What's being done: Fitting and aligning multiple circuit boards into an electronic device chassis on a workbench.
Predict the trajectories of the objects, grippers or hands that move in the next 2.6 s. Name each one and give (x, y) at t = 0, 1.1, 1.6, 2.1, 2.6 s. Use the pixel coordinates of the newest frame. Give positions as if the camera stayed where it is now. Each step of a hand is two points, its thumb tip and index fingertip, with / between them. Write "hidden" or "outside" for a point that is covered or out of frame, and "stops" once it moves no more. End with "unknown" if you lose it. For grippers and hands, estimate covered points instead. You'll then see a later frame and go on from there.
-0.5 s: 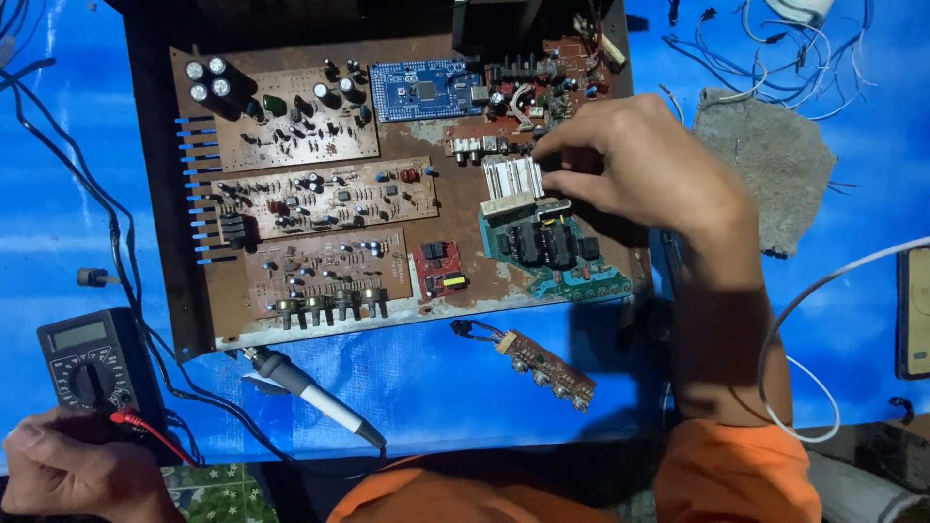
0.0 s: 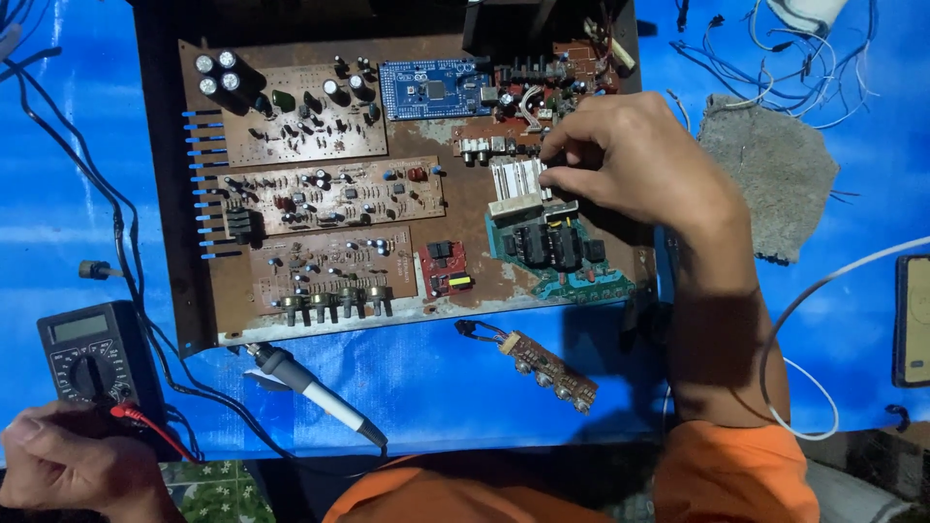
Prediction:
right hand: (554, 176)/(550, 152) (555, 188)/(533, 159) (554, 192)/(529, 156) (553, 193)/(528, 151) (544, 230)/(529, 188)

